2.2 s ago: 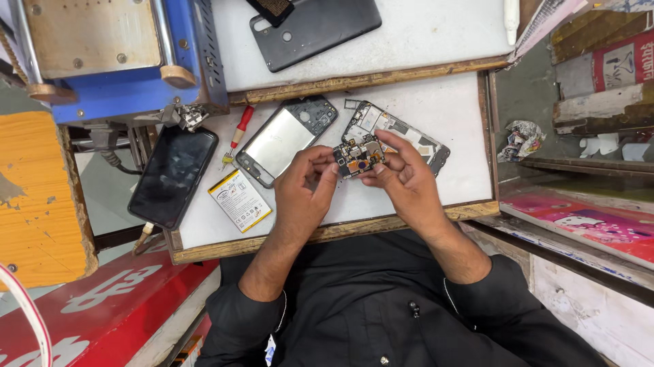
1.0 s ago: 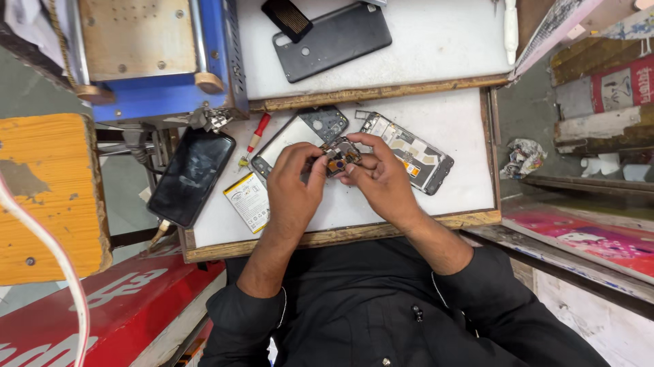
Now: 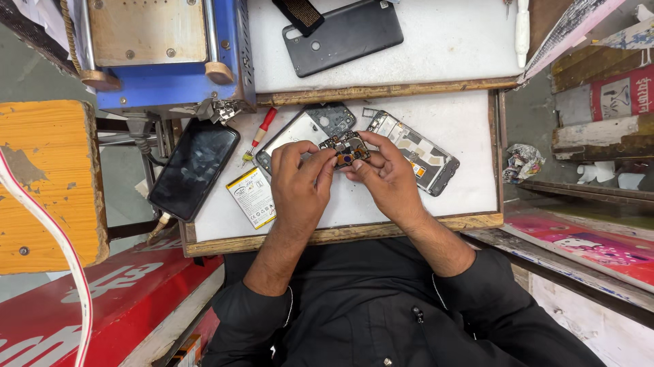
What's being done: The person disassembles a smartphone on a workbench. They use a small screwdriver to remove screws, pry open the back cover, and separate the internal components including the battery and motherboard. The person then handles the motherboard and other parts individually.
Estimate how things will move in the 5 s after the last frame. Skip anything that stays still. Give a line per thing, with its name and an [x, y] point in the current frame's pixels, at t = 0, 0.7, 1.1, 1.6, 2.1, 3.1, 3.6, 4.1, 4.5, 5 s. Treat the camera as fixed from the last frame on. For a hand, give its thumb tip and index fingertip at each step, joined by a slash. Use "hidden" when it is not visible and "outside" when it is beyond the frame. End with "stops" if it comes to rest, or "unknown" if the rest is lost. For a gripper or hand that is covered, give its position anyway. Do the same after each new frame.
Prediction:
phone motherboard: [344, 149] [348, 143] [350, 143] [357, 139] [361, 141] [358, 145] [344, 156] [344, 158] [356, 152] [357, 160]
purple fingerprint sensor with flex cable: [347, 158] [350, 151] [349, 152] [356, 148] [358, 151] [358, 155] hidden hidden hidden hidden
left hand: [335, 159]/[332, 148] [329, 152]/[328, 144] [342, 155]/[337, 145] [325, 151]/[320, 142] [347, 162]/[340, 153] [337, 159]/[336, 146] [352, 166]/[357, 151] [353, 164]/[351, 157] [326, 152]/[322, 151] [338, 161]/[341, 146]
right hand: [358, 163]/[359, 134] [362, 156]/[364, 129] [361, 159]/[364, 134] [370, 153]/[373, 123] [374, 153]/[372, 125] [373, 158]/[372, 130] [363, 165]/[356, 139] [356, 173]/[352, 144] [364, 162]/[367, 129] [378, 156]/[368, 135]

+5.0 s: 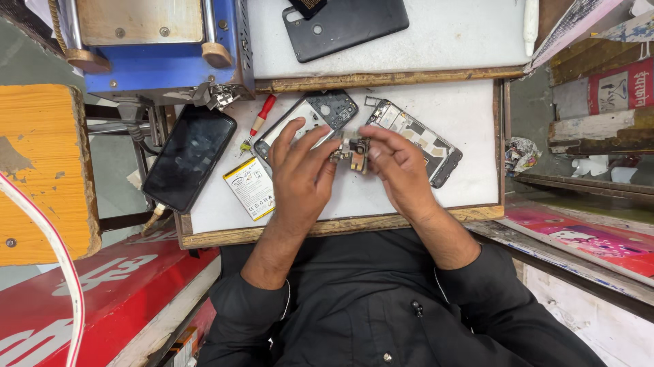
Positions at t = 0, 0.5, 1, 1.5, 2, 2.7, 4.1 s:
phone motherboard: [352, 155] [353, 150] [352, 158] [357, 145] [347, 155] [359, 153] [347, 171]
phone display assembly with orange label: [414, 143] [414, 143] [414, 143] [414, 143] [414, 143] [414, 143] [438, 125]
left hand: [333, 156]/[336, 141] [335, 157]/[338, 138] [331, 158]/[340, 150] [314, 148]/[306, 128] [324, 154]/[331, 140] [319, 168]/[313, 149] [338, 177]/[334, 153]
right hand: [373, 151]/[364, 130] [369, 152]/[366, 160] [366, 158]/[360, 164] [370, 154]/[366, 159] [368, 159]/[358, 143] [382, 147]/[379, 151] [446, 160]/[466, 119]

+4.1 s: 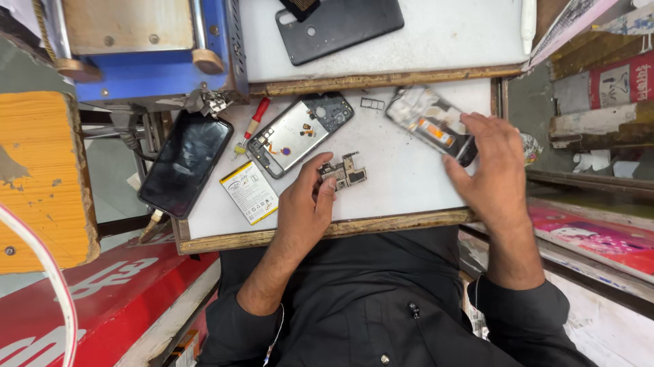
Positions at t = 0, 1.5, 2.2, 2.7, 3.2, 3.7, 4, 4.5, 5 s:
phone motherboard: [342, 172] [377, 172] [364, 167] [372, 166] [367, 171] [372, 171] stops
small thin metal blade: hidden hidden hidden [327, 163] [344, 171] [355, 171] hidden hidden hidden
left hand: [334, 179]/[329, 155] [219, 126]/[214, 121] [334, 169]/[334, 156] [328, 170]/[329, 160] [334, 171]/[334, 163] [352, 170]/[353, 161] [349, 172]/[348, 163] [346, 170]/[345, 161] [350, 171]/[350, 162]
right hand: [443, 160]/[462, 118] [388, 150]/[368, 143] [369, 159]/[364, 147] [377, 156]/[368, 146] [360, 179]/[354, 166] [361, 178]/[361, 167] [360, 178]/[358, 165] stops

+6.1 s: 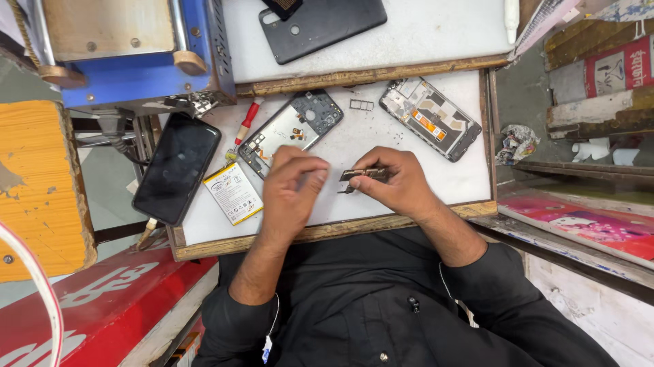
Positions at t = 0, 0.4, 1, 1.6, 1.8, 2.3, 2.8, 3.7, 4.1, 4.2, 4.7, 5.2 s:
phone motherboard: [364, 176] [375, 164] [376, 163] [376, 163] [377, 164] [377, 166] [379, 168] [382, 170] [382, 167] stops
small thin metal blade: hidden [339, 179] [349, 167] hidden hidden hidden hidden hidden hidden hidden hidden hidden
left hand: [325, 173]/[327, 164] [330, 182]/[324, 162] [345, 172]/[346, 159] [346, 174]/[346, 161] [347, 174]/[346, 161] [349, 175]/[350, 164] [353, 181]/[357, 170] [358, 182]/[356, 170] [354, 176]/[352, 165] [354, 176]/[352, 165] [353, 169]/[353, 160] [349, 167]/[351, 160]
right hand: [354, 182]/[357, 173] [372, 170]/[368, 162] [369, 168]/[366, 162] [367, 170]/[367, 161] [368, 169]/[367, 162] [365, 172]/[366, 167] [366, 174]/[368, 169] [377, 178]/[375, 170] [373, 173]/[372, 167] [372, 172]/[371, 166] [370, 170]/[370, 163] [363, 168]/[366, 165]

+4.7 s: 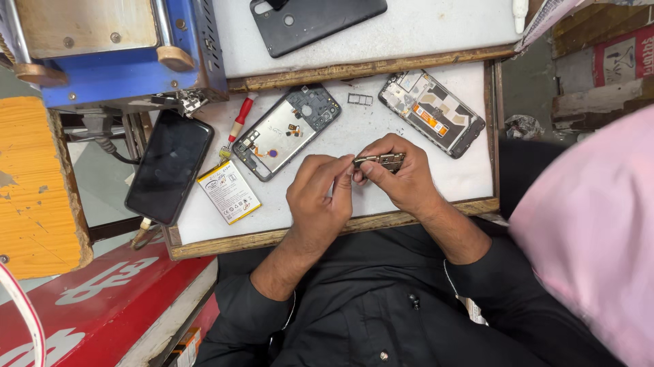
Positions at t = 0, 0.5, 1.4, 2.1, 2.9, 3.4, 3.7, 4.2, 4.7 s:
phone motherboard: [379, 162] [375, 160] [366, 158] [372, 160] [372, 155] stops
small thin metal blade: hidden hidden [318, 162] hidden hidden hidden hidden hidden [348, 161]
left hand: [349, 166]/[348, 156] [345, 163]/[346, 156] [315, 167]/[314, 157] [342, 172]/[345, 157] [344, 167]/[345, 154] [343, 165]/[344, 152] [342, 164]/[342, 151] stops

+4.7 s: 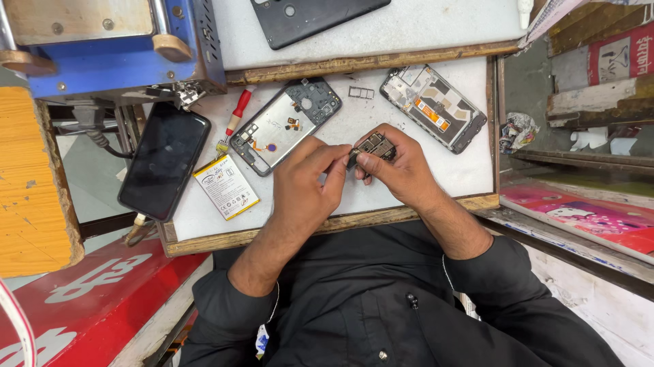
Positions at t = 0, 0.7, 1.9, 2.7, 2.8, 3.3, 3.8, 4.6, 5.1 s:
small thin metal blade: [352, 160] [351, 166] [324, 162] [346, 173] [344, 172] hidden hidden hidden hidden
left hand: [344, 159]/[346, 148] [348, 158]/[351, 151] [327, 174]/[319, 148] [341, 178]/[341, 167] [338, 174]/[338, 165] [354, 166]/[357, 151] [355, 163]/[353, 146] [349, 162]/[352, 142] [346, 155]/[349, 142]
right hand: [361, 157]/[360, 153] [359, 159]/[362, 155] [379, 140]/[383, 127] [382, 146]/[375, 137] [383, 146]/[377, 137] [381, 153]/[378, 143] [377, 157]/[372, 145] [369, 158]/[366, 145] [364, 156]/[361, 147]

